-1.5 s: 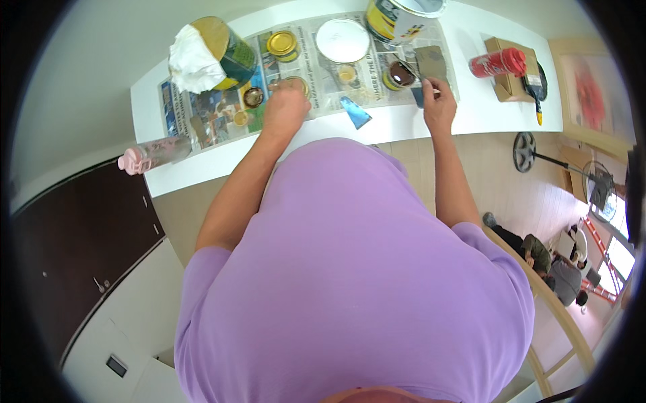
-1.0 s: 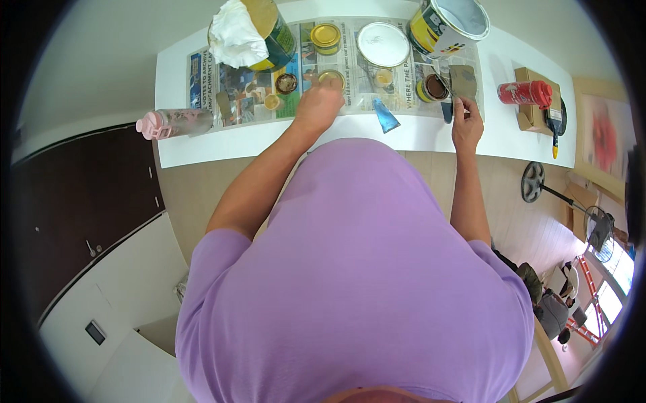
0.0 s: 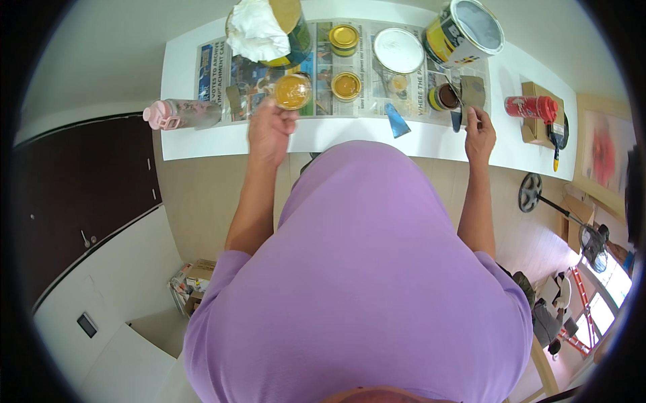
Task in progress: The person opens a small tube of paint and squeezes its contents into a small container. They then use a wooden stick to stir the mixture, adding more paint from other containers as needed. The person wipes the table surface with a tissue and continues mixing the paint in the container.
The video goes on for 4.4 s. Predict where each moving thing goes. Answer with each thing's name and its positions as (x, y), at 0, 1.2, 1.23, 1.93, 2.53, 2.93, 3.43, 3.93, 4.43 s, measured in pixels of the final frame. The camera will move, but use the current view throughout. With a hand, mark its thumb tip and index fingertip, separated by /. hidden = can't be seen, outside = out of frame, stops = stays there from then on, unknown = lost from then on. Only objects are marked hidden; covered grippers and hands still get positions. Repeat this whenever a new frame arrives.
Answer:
small round can lid with ochre paint: (293, 92) (263, 88) stops
clear plastic strip: (234, 101) (229, 106) (227, 108) (305, 123) (324, 141) (334, 159) (375, 198) (404, 206) (411, 173)
left hand: (267, 99)/(279, 97) (228, 113)/(227, 115) (226, 115)/(225, 116) (295, 130)/(297, 120) (309, 137)/(319, 139) (325, 154)/(329, 157) (371, 194)/(369, 196) (397, 203)/(392, 208) (411, 175)/(408, 164)
right hand: (469, 109)/(469, 108) (433, 113)/(435, 110) (428, 113)/(429, 110) (318, 118)/(310, 112) (335, 138)/(326, 136) (340, 159)/(338, 156) (384, 200)/(389, 197) (421, 205)/(422, 205) (425, 170)/(423, 178)

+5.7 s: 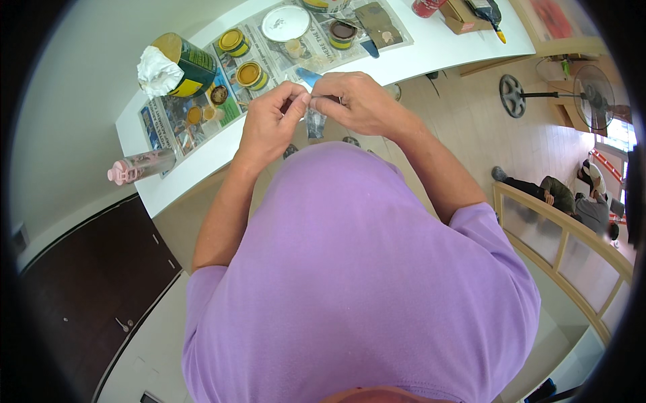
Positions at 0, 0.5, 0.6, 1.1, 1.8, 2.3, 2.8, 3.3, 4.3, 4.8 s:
clear plastic strip: (314, 114) (318, 110) (320, 112) (314, 113) (309, 98) (309, 97) (310, 85) (305, 74) (312, 82) (321, 74)
clear plastic piece: hidden hidden hidden hidden hidden hidden (325, 76) (321, 67) (375, 24) (374, 21)
left hand: (305, 97)/(304, 103) (308, 95)/(312, 102) (311, 99)/(312, 104) (305, 90)/(310, 100) (301, 93)/(305, 104) (308, 98)/(305, 106) (313, 92)/(310, 101) (304, 82)/(307, 94) (305, 93)/(309, 96) (314, 80)/(320, 83)
right hand: (317, 104)/(324, 103) (324, 102)/(330, 97) (325, 101)/(333, 97) (317, 104)/(328, 96) (313, 98)/(326, 98) (317, 106)/(323, 107) (322, 95)/(330, 102) (315, 96)/(332, 100) (379, 26)/(386, 31) (325, 66)/(320, 71)

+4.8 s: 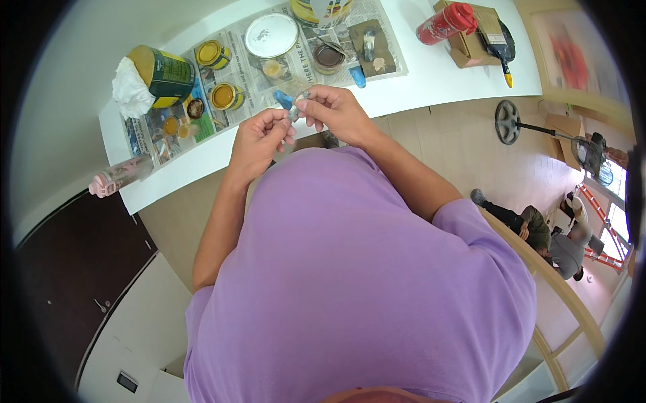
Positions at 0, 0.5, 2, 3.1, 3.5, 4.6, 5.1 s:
clear plastic strip: (295, 112) (256, 134) (248, 132) (246, 125) stops
left hand: (286, 119)/(293, 119) (244, 137)/(260, 141) (244, 136)/(254, 137) (241, 137)/(254, 136) (241, 138)/(254, 137) (230, 130)/(244, 128) (234, 135)/(244, 134)
right hand: (299, 106)/(295, 107) (258, 137)/(255, 132) (249, 131)/(251, 128) (245, 131)/(249, 130) (245, 131)/(250, 131) (240, 121)/(247, 122) (244, 125)/(243, 110)

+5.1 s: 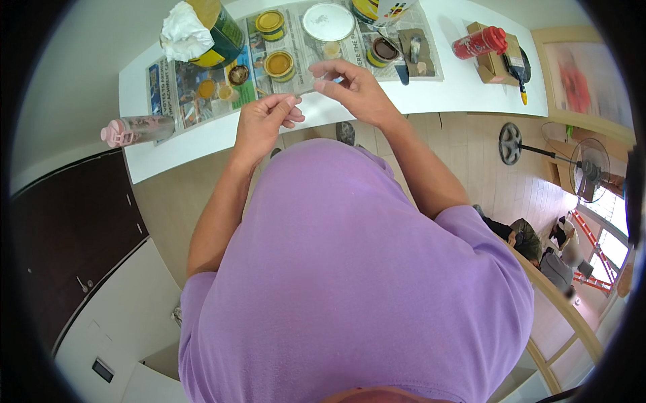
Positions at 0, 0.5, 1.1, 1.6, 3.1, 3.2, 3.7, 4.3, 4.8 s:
clear plastic strip: (311, 89) (305, 117) (303, 134) (292, 142) (246, 146) (249, 141) (346, 133) (387, 177) (343, 282)
left hand: (292, 98)/(299, 102) (300, 120)/(302, 123) (298, 143)/(298, 141) (284, 153)/(287, 149) (236, 169)/(243, 166) (243, 161)/(253, 159) (343, 151)/(345, 152) (384, 189)/(383, 191) (342, 289)/(347, 284)
right hand: (314, 86)/(310, 74) (312, 116)/(313, 114) (311, 137)/(319, 135) (301, 146)/(308, 141) (277, 143)/(286, 142) (270, 145)/(273, 144) (344, 138)/(342, 142) (382, 179)/(380, 180) (346, 281)/(344, 277)

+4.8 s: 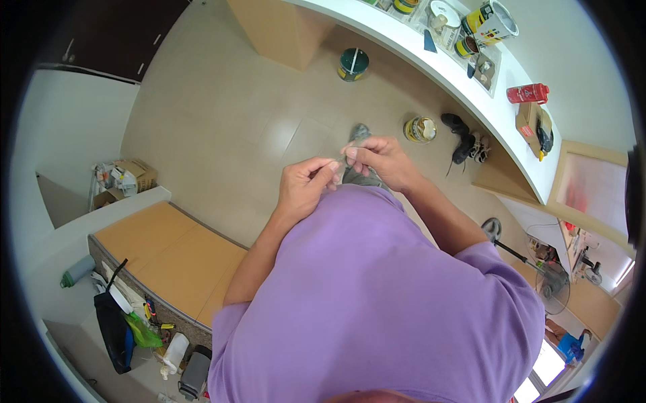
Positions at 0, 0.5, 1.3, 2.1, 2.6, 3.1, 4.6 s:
clear plastic strip: (343, 156) (307, 162) (374, 38) (421, 6) (426, 6) (422, 6) (418, 9)
left hand: (335, 163)/(341, 166) (294, 180)/(301, 183) (349, 43)/(349, 49) (330, 28)/(327, 32) (346, 8)/outside (359, 6)/outside (369, 8)/outside
right hand: (350, 153)/(346, 155) (309, 156)/(313, 162) (388, 33)/(385, 37) (425, 5)/(428, 10) (432, 6)/(433, 10) (425, 6)/(427, 10) (418, 10)/(419, 9)

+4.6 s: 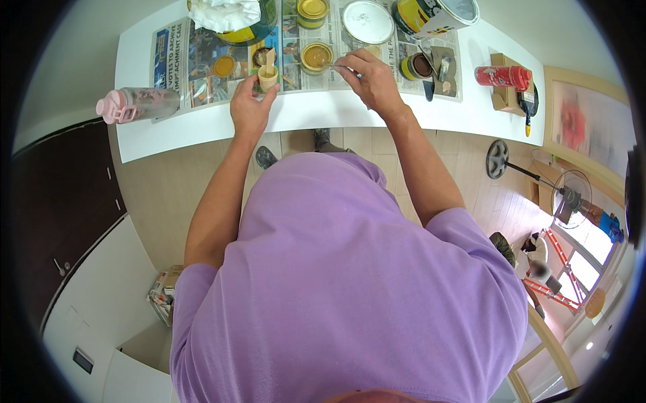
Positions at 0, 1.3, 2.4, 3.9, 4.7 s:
clear plastic strip: (337, 66) (326, 68) (322, 78) (320, 88) (310, 87)
small mixing cup with wooden stick: (268, 76) (295, 69) (300, 77) (303, 87) (299, 87)
left hand: (277, 87)/(260, 76) (301, 82)/(284, 62) (303, 88)/(290, 67) (302, 97)/(290, 76) (298, 99)/(286, 78)
right hand: (338, 69)/(338, 63) (334, 71)/(335, 64) (320, 83)/(321, 75) (315, 91)/(315, 82) (308, 92)/(308, 83)

